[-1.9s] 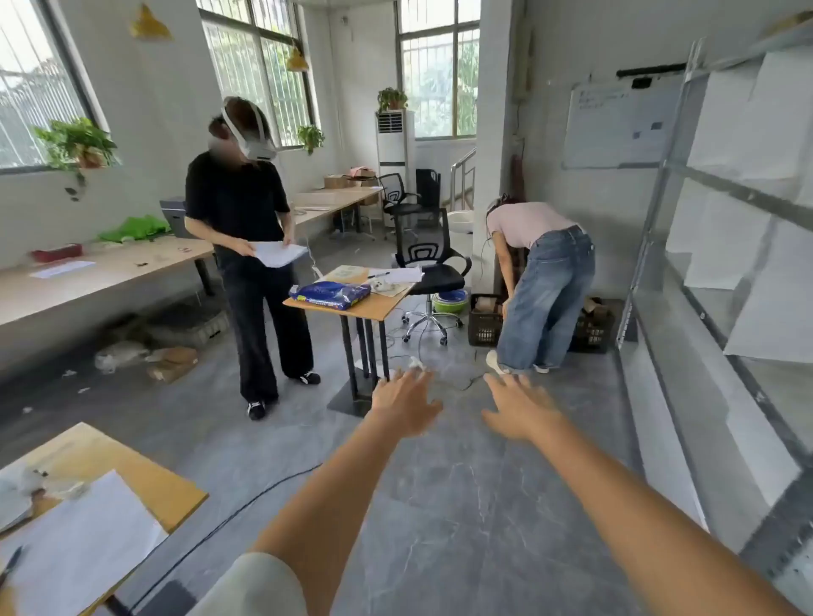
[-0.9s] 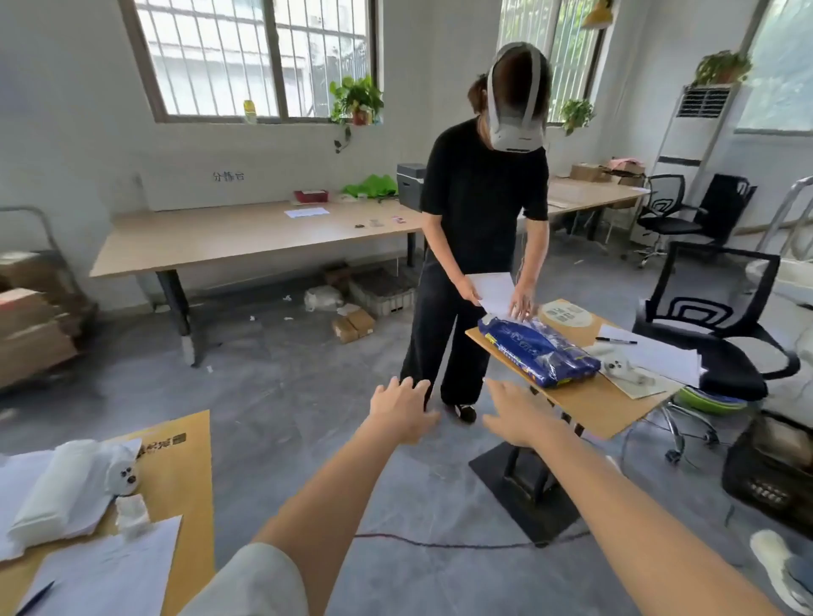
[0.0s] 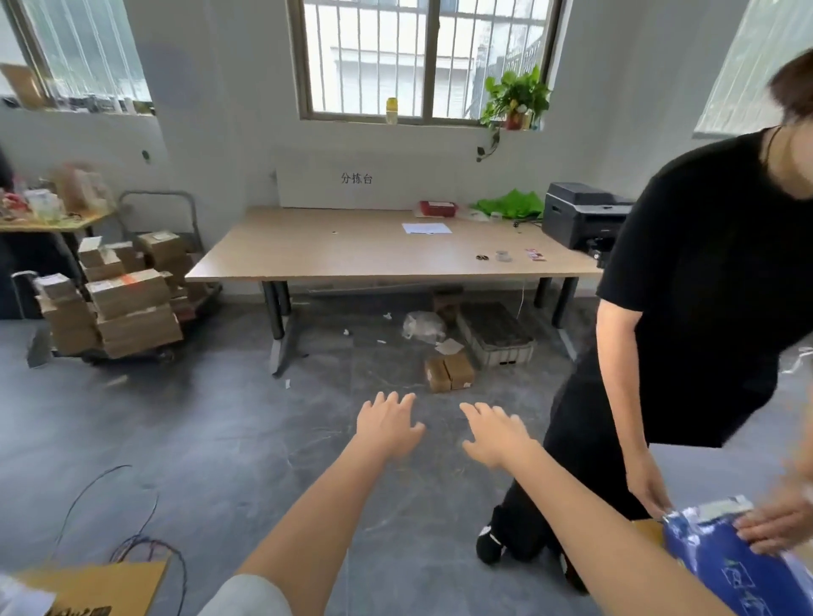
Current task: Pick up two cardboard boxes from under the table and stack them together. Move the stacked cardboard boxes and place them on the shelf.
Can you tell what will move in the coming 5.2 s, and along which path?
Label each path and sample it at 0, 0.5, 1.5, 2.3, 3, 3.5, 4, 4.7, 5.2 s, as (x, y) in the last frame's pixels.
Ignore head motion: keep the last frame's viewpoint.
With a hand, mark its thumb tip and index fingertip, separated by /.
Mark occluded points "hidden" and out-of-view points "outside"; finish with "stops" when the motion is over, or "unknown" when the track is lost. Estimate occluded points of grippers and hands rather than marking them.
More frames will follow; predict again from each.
narrow taped cardboard box with pink note: (437, 375) (437, 375) (437, 375) (437, 375) (437, 372) (439, 333) (461, 296) (501, 277) (499, 290)
left hand: (420, 420)/(411, 393) (425, 326)/(418, 316) (428, 280)/(423, 280) (434, 354)/(428, 353) (435, 369)/(432, 374) (435, 331)/(431, 333) (456, 290)/(452, 292) (497, 259)/(499, 275) (511, 267)/(513, 283)
right hand: (464, 438)/(464, 401) (451, 332)/(453, 314) (447, 283)/(448, 279) (442, 356)/(444, 353) (440, 369)/(446, 367) (442, 333)/(447, 330) (464, 290)/(472, 293) (518, 262)/(520, 276) (513, 275)/(527, 287)

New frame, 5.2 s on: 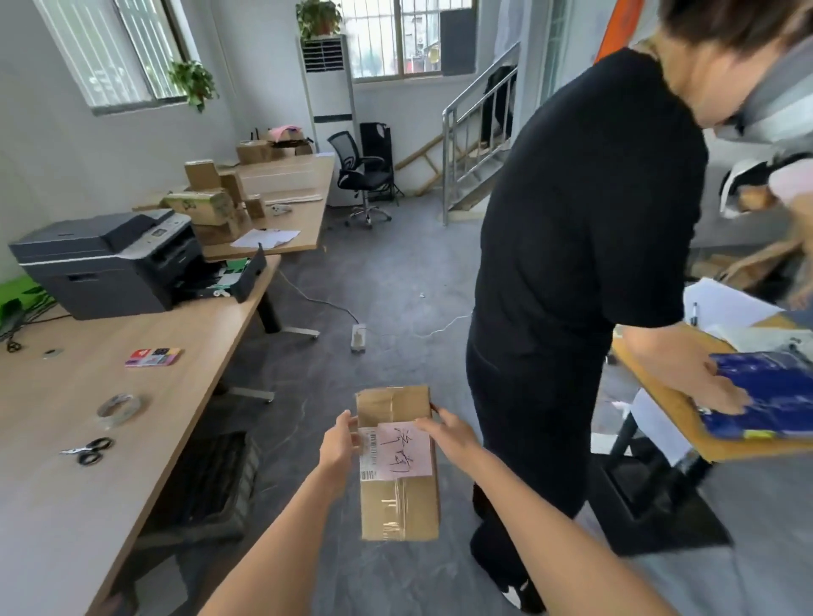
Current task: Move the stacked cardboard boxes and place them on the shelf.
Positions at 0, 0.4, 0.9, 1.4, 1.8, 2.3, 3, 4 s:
narrow taped cardboard box with pink note: (398, 462) (666, 524) outside outside outside hidden hidden hidden
left hand: (349, 414)/(370, 427) (587, 444)/(602, 461) outside outside outside outside unknown
right hand: (415, 421)/(425, 410) (649, 476)/(642, 451) outside outside outside unknown

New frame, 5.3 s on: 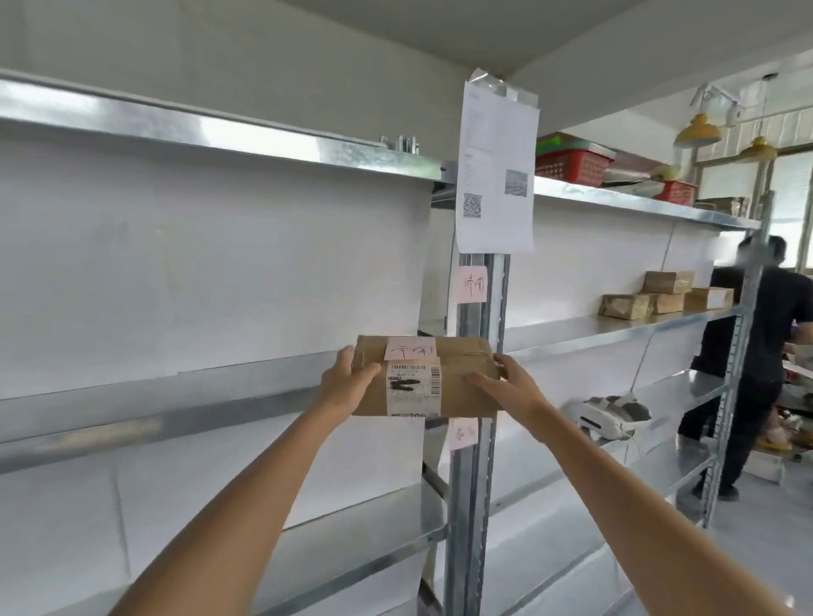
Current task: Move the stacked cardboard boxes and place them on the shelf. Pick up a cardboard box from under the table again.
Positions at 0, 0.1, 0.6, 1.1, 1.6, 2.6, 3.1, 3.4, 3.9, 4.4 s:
narrow taped cardboard box with pink note: (423, 376) (413, 352) (375, 344) (378, 346) (387, 345) hidden hidden hidden hidden hidden
left hand: (377, 363)/(361, 350) (368, 338)/(349, 333) (351, 357)/(326, 335) (354, 364)/(324, 339) (338, 384)/(310, 353) unknown
right hand: (465, 375)/(482, 359) (447, 365)/(461, 337) (406, 350)/(410, 331) (409, 354)/(420, 331) (429, 368)/(435, 333) outside unknown

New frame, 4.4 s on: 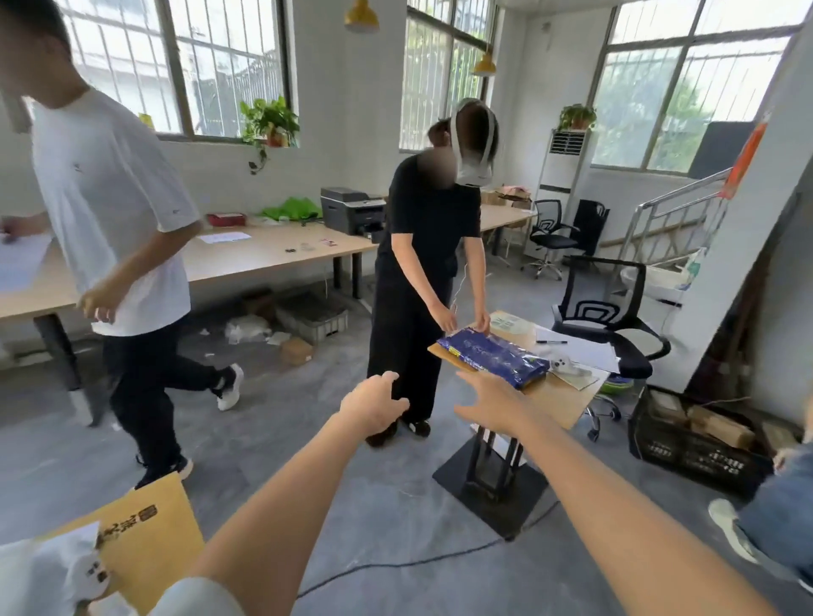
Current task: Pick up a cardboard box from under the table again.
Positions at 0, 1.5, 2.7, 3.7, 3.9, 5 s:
wide cardboard box with pink note: (296, 351) (296, 351) (296, 351) (298, 350) (298, 352) (310, 290)
left hand: (404, 399)/(395, 371) (278, 263)/(272, 261) (279, 256)/(275, 257) (292, 343)/(285, 342) (293, 346)/(285, 346) (304, 278)/(296, 278)
right hand: (455, 407)/(460, 368) (304, 263)/(302, 256) (296, 254)/(296, 252) (304, 342)/(306, 337) (303, 344)/(307, 340) (312, 278)/(318, 279)

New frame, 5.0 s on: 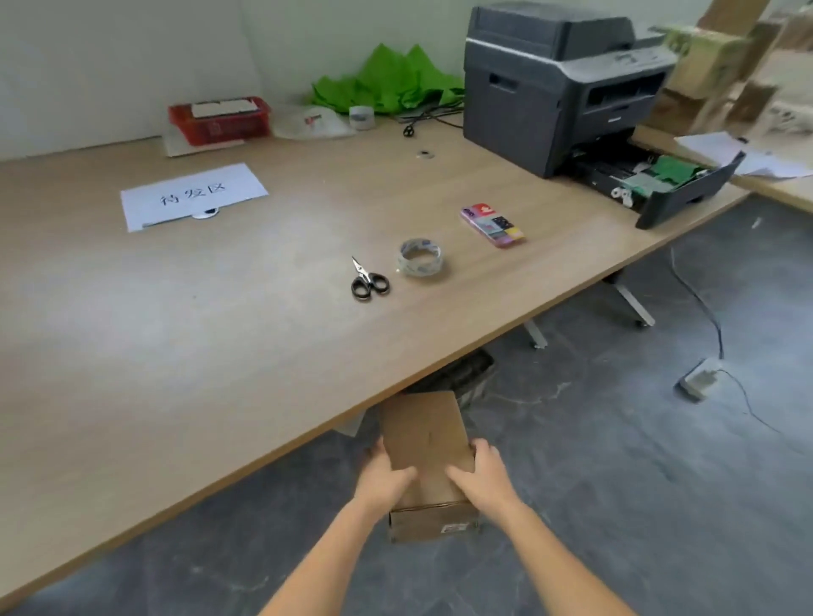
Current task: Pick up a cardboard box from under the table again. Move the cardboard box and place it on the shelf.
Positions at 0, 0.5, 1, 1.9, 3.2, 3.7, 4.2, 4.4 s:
wide cardboard box with pink note: (428, 464) (593, 490) outside hidden hidden hidden hidden hidden
left hand: (416, 469)/(382, 431) (571, 449)/(520, 399) outside unknown
right hand: (446, 467)/(464, 445) (670, 494)/(682, 473) unknown

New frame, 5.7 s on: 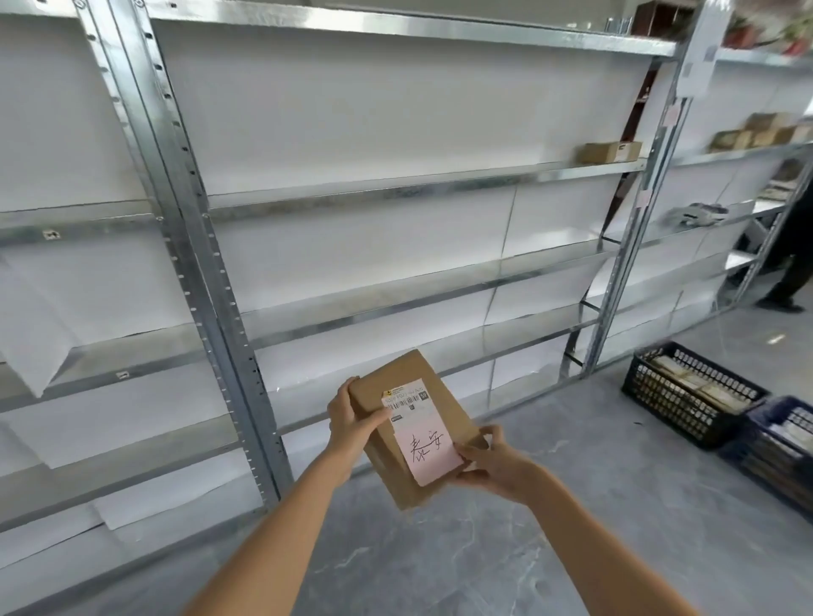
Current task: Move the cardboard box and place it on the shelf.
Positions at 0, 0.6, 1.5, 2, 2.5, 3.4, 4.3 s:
wide cardboard box with pink note: (415, 427) (564, 338) (664, 276) (682, 266) (692, 244) (627, 227) (599, 226)
left hand: (398, 408)/(365, 379) (547, 315)/(528, 300) (655, 258)/(646, 250) (667, 247)/(658, 246) (677, 223)/(659, 224) (623, 215)/(603, 217) (600, 232)/(588, 224)
right hand: (453, 454)/(469, 437) (578, 338)/(593, 325) (678, 268)/(698, 264) (698, 257)/(710, 255) (712, 246)/(710, 241) (645, 222)/(644, 223) (615, 231)/(607, 221)

